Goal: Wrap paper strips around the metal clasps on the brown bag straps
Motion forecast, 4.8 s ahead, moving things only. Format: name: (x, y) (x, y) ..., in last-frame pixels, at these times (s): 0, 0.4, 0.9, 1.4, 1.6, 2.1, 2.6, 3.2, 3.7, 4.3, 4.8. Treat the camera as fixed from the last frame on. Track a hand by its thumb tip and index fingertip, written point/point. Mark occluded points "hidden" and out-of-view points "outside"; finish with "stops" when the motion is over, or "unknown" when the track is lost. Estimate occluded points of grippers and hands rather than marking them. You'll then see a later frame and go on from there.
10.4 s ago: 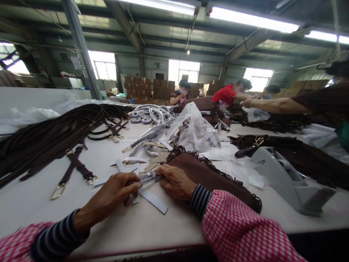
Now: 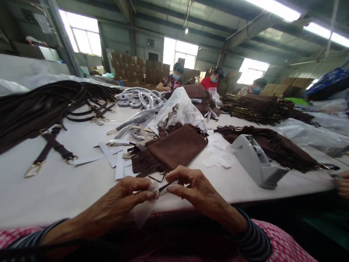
brown fringed bag: (172, 149) (172, 150) (173, 149) (176, 149) (176, 148) (175, 149) (175, 148) (176, 148) (178, 148) stops
translucent white tissue piece: (145, 205) (157, 197) (150, 201) (152, 195) (156, 193) (155, 192) (157, 190) (158, 193) (168, 191) (166, 204) (150, 211)
left hand: (159, 191)/(151, 205) (164, 201)/(156, 202) (150, 203)/(139, 214) (145, 199)/(136, 206) (149, 196)/(142, 202) (147, 195)/(141, 200) (152, 193)/(146, 196) (165, 180)/(160, 192) (168, 186)/(164, 191) (178, 172)/(168, 176) (166, 188)/(160, 194)
right hand: (166, 189)/(165, 183) (160, 191)/(168, 192) (175, 185)/(170, 185) (172, 182)/(171, 182) (170, 180)/(165, 181) (171, 179)/(167, 183) (178, 182)/(170, 189) (176, 183)/(165, 166) (187, 176)/(177, 168) (180, 180)/(175, 173) (178, 180)/(176, 175)

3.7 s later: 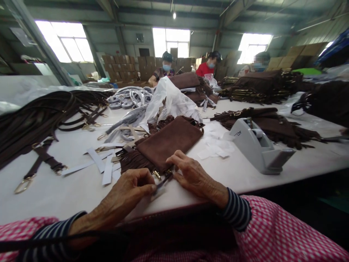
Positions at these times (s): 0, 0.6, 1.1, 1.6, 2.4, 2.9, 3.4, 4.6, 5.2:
translucent white tissue piece: (157, 191) (154, 205) (138, 214) (139, 218) (151, 202) (150, 186) (149, 185) (150, 183) (149, 187)
left hand: (157, 186)/(154, 191) (166, 169)/(157, 175) (154, 188)/(150, 194) (154, 194)/(148, 197) (166, 174)/(160, 182) (161, 169)/(156, 172) (160, 175)/(151, 187) (159, 172)/(153, 180) (141, 186)/(154, 191)
right hand: (179, 172)/(167, 165) (171, 177)/(165, 171) (168, 178)/(165, 173) (169, 181)/(165, 179) (166, 176)/(164, 174) (166, 181)/(157, 180) (162, 181)/(157, 181) (160, 183)/(157, 184) (160, 180)/(156, 180)

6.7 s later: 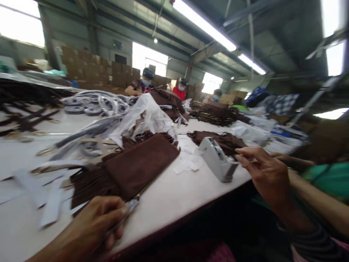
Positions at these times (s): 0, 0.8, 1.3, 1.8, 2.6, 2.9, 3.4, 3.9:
small piece of clear tape: hidden (233, 161) (238, 165) (236, 182) (130, 204) stops
right hand: (234, 158)/(232, 154) (234, 160)/(235, 160) (238, 166)/(241, 170) (232, 181)/(238, 186) (128, 204)/(135, 211) (131, 207)/(134, 210) (129, 211)/(131, 216) (130, 213)/(133, 195)

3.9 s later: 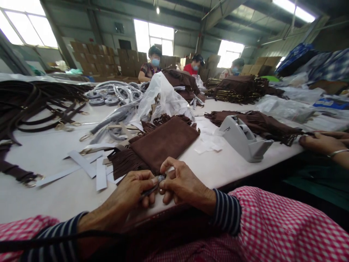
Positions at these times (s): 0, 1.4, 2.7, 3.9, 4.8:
translucent white tissue piece: (156, 182) (148, 189) (153, 181) (195, 158) hidden
left hand: (164, 180)/(154, 189) (160, 177)/(151, 191) (153, 178)/(151, 191) (142, 175)/(147, 171) (138, 160)/(142, 160)
right hand: (161, 187)/(161, 172) (151, 179)/(156, 181) (160, 174)/(156, 180) (177, 158)/(178, 161) (163, 169)/(168, 178)

